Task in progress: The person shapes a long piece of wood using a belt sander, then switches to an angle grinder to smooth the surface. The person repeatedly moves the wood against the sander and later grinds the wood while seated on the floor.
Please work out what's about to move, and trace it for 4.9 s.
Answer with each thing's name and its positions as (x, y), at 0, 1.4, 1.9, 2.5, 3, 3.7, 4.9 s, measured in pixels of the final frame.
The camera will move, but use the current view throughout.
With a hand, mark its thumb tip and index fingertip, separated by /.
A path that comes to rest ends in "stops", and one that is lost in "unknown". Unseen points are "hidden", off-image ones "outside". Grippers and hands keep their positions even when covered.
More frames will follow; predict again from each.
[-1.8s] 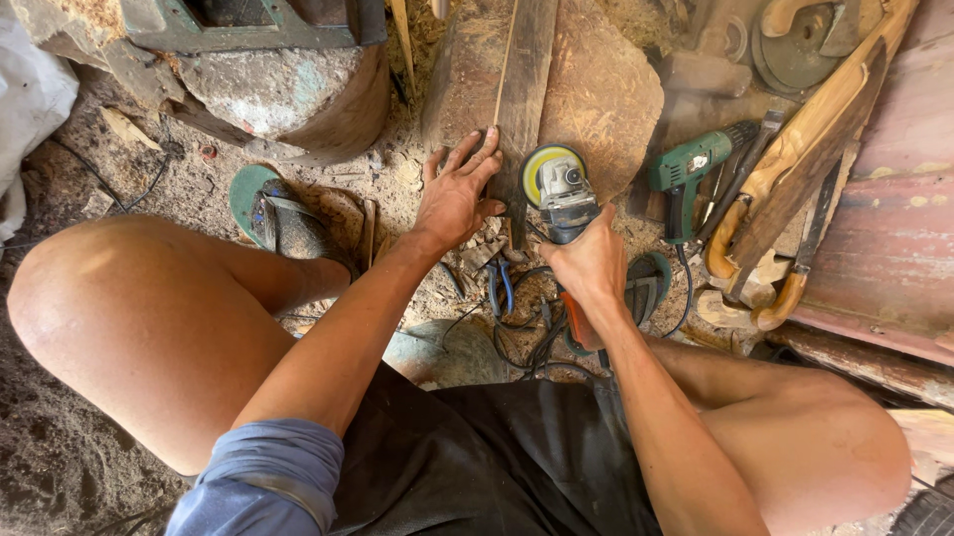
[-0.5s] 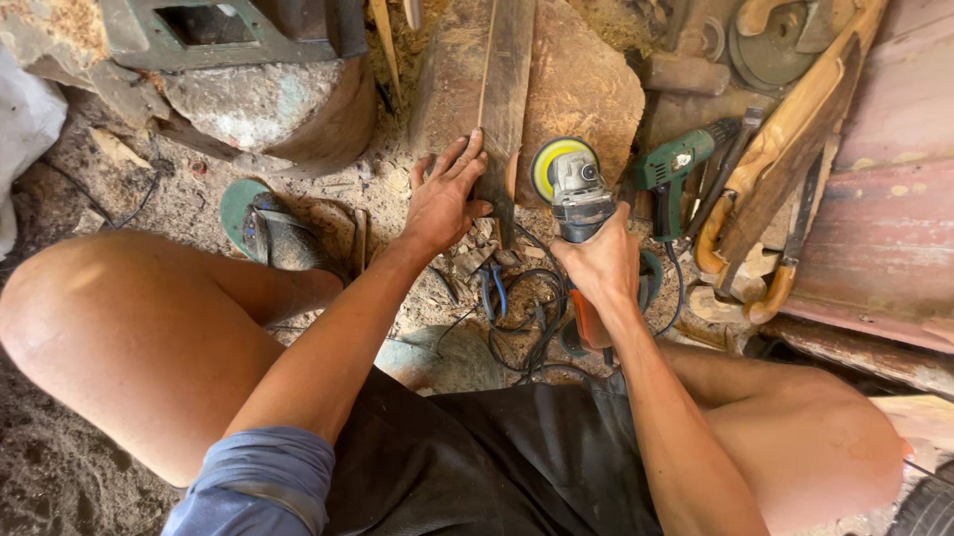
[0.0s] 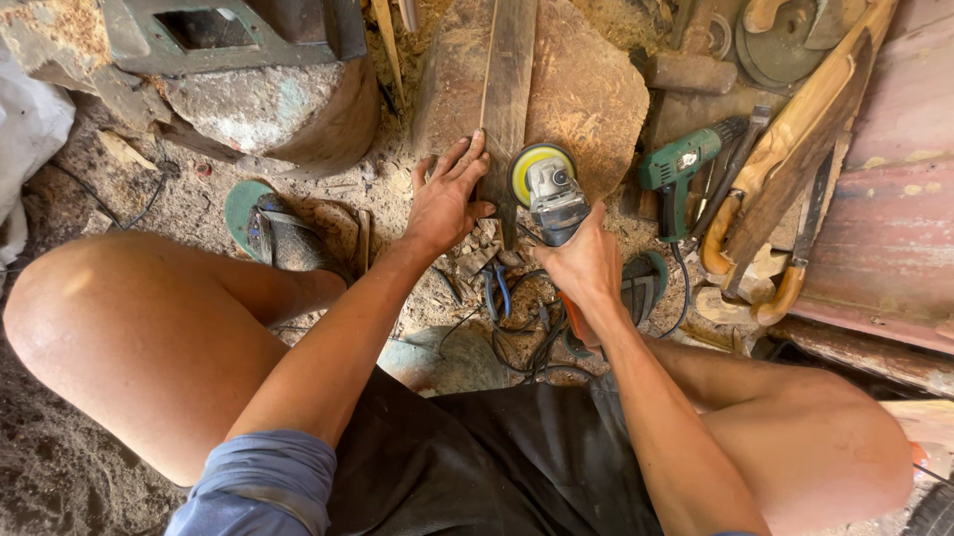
angle grinder with yellow disc: (562, 222) (562, 219) (603, 222) (631, 216) (596, 225) (553, 229) (569, 225)
left hand: (490, 214)/(488, 160) (491, 215)/(490, 164) (483, 210)/(485, 162) (523, 191)/(509, 176) (479, 197)/(472, 175) (487, 187)/(482, 175) (492, 188)/(487, 180)
right hand: (543, 252)/(597, 208) (544, 249)/(601, 203) (578, 244)/(622, 209) (599, 235)/(626, 206) (566, 250)/(609, 213) (535, 258)/(579, 220) (550, 254)/(594, 217)

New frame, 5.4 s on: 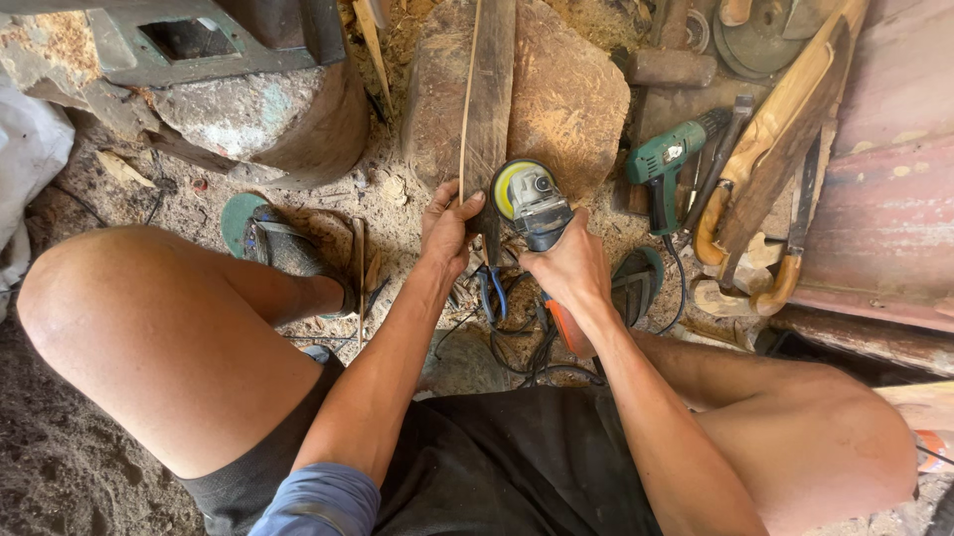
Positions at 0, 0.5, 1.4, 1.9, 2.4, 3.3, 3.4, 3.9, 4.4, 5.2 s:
angle grinder with yellow disc: (546, 231) (543, 232) (542, 228) (536, 229) (542, 229) (546, 230) (545, 230) (540, 226) (589, 214) (542, 225)
left hand: (480, 196)/(471, 184) (482, 197)/(473, 185) (473, 190)/(467, 185) (473, 191)/(469, 183) (471, 188)/(469, 184) (475, 186)/(470, 170) (475, 186)/(470, 169) (475, 186)/(472, 171) (465, 177)/(471, 174) (474, 183)/(471, 172)
right hand: (529, 261)/(566, 223) (525, 259)/(571, 224) (529, 261)/(570, 221) (522, 262)/(570, 213) (529, 264)/(570, 219) (531, 259)/(568, 223) (529, 258)/(570, 222) (527, 256)/(566, 217) (564, 239)/(608, 203) (529, 256)/(568, 215)

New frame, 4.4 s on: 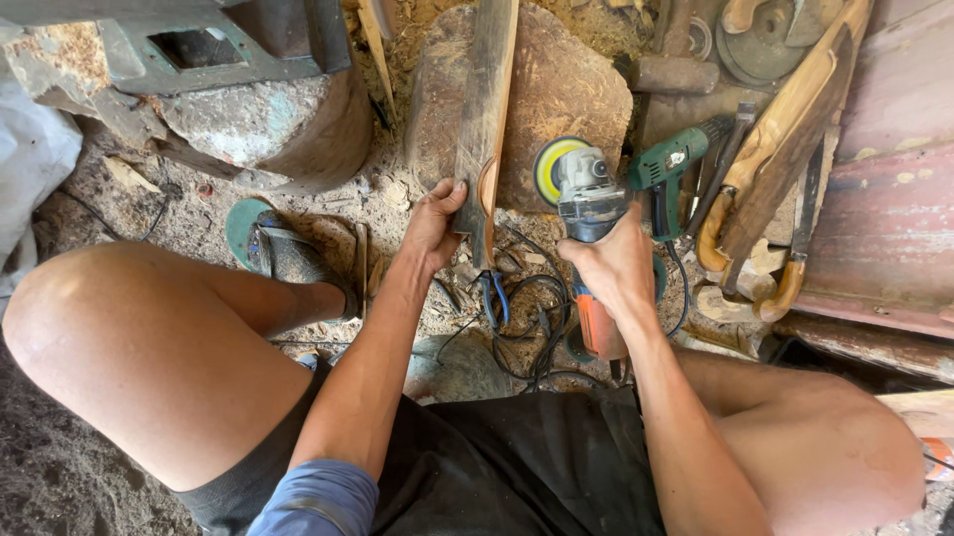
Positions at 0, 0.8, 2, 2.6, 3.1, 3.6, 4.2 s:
angle grinder with yellow disc: (589, 222) (542, 232) (543, 232) (552, 226) (541, 233) (548, 232) (572, 226)
right hand: (564, 247)/(609, 211) (529, 264)/(569, 222) (531, 265)/(573, 225) (536, 259)/(577, 220) (527, 264)/(567, 226) (535, 264)/(579, 220) (552, 253)/(598, 218)

